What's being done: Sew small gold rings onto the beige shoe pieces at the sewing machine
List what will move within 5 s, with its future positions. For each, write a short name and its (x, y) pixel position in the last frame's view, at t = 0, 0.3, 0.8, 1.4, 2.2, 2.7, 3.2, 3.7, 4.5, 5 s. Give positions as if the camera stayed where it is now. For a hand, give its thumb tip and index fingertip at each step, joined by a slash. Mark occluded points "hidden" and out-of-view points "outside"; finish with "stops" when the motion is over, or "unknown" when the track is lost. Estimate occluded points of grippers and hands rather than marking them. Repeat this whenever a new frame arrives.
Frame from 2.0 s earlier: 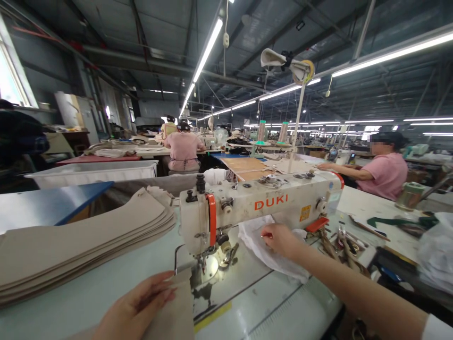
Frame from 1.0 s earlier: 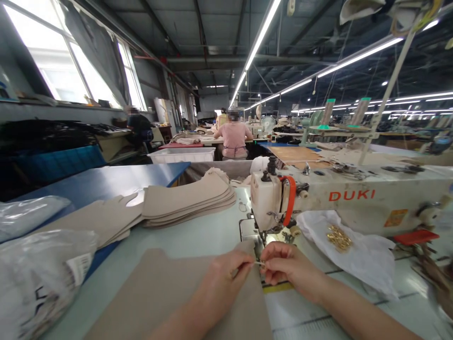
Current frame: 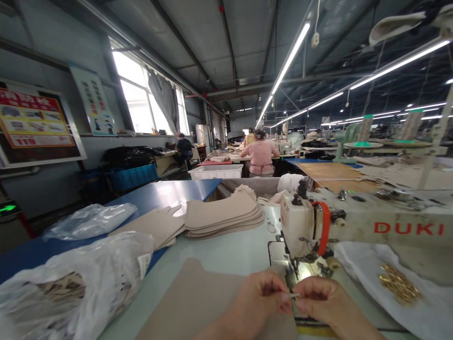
left hand: (296, 298)/(289, 300) (298, 297)/(300, 304) (293, 291)/(292, 298) (294, 294)/(290, 298) (293, 284)/(289, 285) (300, 304)/(290, 300) (296, 296)/(290, 298) (289, 299)/(285, 297) (290, 297)/(281, 296) (293, 297)/(285, 290)
right hand: (296, 305)/(293, 299) (295, 301)/(290, 294) (296, 288)/(289, 291) (298, 292)/(294, 294) (294, 286)/(294, 288) (293, 302)/(294, 298) (294, 298)/(294, 297) (293, 302)/(294, 297) (295, 293)/(298, 303) (294, 293)/(297, 304)

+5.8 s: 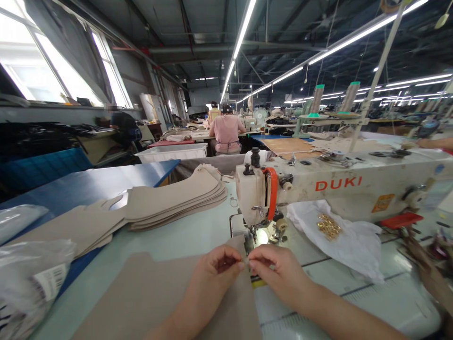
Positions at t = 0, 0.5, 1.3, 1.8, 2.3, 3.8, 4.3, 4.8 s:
beige shoe piece: (168, 302) (171, 324) outside (185, 334) (189, 325) (188, 317) (192, 305) (206, 275)
small beige fabric strip: (246, 263) (254, 266) (252, 263) hidden hidden hidden hidden hidden
left hand: (244, 265)/(240, 263) (233, 258)/(238, 250) (247, 263)/(249, 274) (245, 263)/(248, 274) (247, 263)/(248, 273) (250, 265)/(255, 269) (253, 258)/(258, 260) (254, 240)/(259, 243)
right hand: (251, 263)/(249, 271) (260, 267)/(260, 271) (254, 264)/(253, 268) (259, 264)/(258, 270) (261, 306)/(262, 301) (257, 290)/(255, 285) (258, 277)/(257, 273) (262, 258)/(257, 256)

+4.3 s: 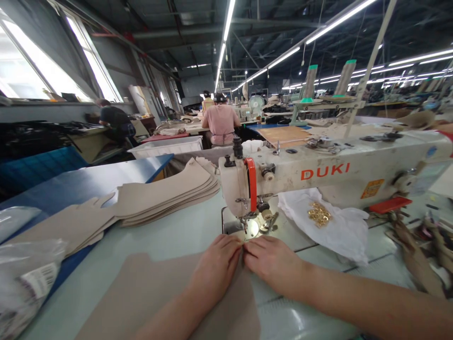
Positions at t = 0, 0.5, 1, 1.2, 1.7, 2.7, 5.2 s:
beige shoe piece: (173, 298) (186, 275) (186, 274) (185, 278) (180, 281) (179, 278) (46, 241)
beige shoe piece: (166, 189) (166, 189) (166, 189) (166, 189) (166, 189) (166, 189) (53, 273)
left hand: (241, 249)/(247, 251) (243, 231)/(248, 234) (243, 230)/(248, 232) (243, 232)/(247, 232) (240, 239)/(245, 232) (239, 238)/(244, 230) (125, 273)/(145, 258)
right hand: (247, 266)/(246, 262) (252, 248)/(247, 246) (251, 246)/(247, 244) (251, 249)/(248, 247) (251, 256)/(250, 254) (250, 254)/(249, 253) (237, 273)/(218, 263)

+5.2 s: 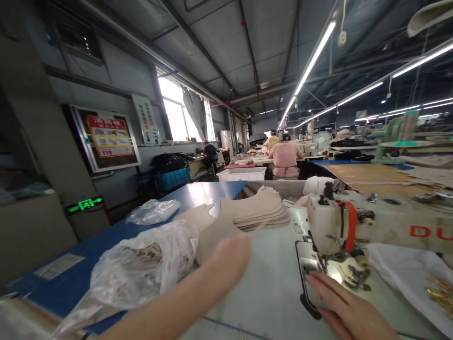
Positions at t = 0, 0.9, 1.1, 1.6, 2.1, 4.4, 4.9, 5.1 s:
beige shoe piece: (216, 238) (254, 313) (253, 313) (251, 312) (245, 310) (240, 297) stops
left hand: (239, 256)/(246, 253) (171, 260)/(176, 257) (171, 256)/(176, 256) (138, 251)/(144, 247) (286, 293)/(279, 283) unknown
right hand: (323, 306)/(304, 284) (321, 324)/(305, 316) unknown

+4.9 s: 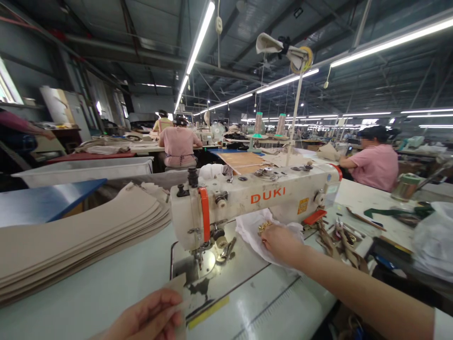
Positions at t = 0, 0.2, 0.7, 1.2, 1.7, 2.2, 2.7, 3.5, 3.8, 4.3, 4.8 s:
small gold ring: hidden hidden (248, 256) (192, 307) (185, 302) (187, 301) (188, 301) (186, 307) (187, 304) (181, 303) (177, 311)
small beige fabric strip: hidden hidden (181, 309) (183, 313) (182, 306) (183, 305) (185, 306) (181, 312) (181, 308) (174, 307) (172, 322)
right hand: (268, 239)/(266, 245) (269, 239)/(264, 245) (248, 259)/(246, 261) (194, 305)/(194, 311) (189, 304)/(186, 303) (190, 304)/(187, 302) (195, 302)/(188, 302) (189, 308)/(185, 312) (183, 310)/(188, 308) (178, 303)/(187, 299) (175, 315)/(180, 312)

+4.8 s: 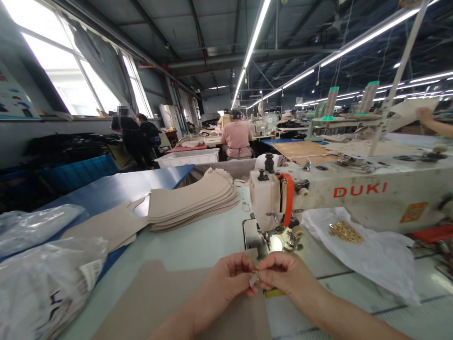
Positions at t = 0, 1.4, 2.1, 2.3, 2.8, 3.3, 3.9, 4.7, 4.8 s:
beige shoe piece: (180, 305) (180, 305) (177, 308) (186, 307) (191, 308) (186, 315) (187, 314) (186, 317) (186, 318)
small gold ring: (256, 271) (258, 270) (262, 265) (259, 267) (260, 262) hidden hidden hidden hidden
small beige fabric strip: (253, 278) (256, 272) (268, 265) (265, 265) (263, 263) hidden hidden hidden hidden
left hand: (261, 278)/(255, 277) (255, 273)/(246, 271) (244, 275)/(249, 263) (250, 283)/(253, 262) (259, 269)/(264, 276) (260, 269)/(263, 278) (262, 269)/(265, 278) (267, 270)/(267, 280) (267, 270)/(266, 280)
right hand: (256, 274)/(257, 273) (258, 274)/(262, 269) (272, 269)/(274, 271) (268, 268)/(271, 271) (267, 270)/(269, 272) (278, 275)/(277, 282) (271, 300)/(269, 296) (271, 300)/(269, 300) (272, 300)/(269, 300)

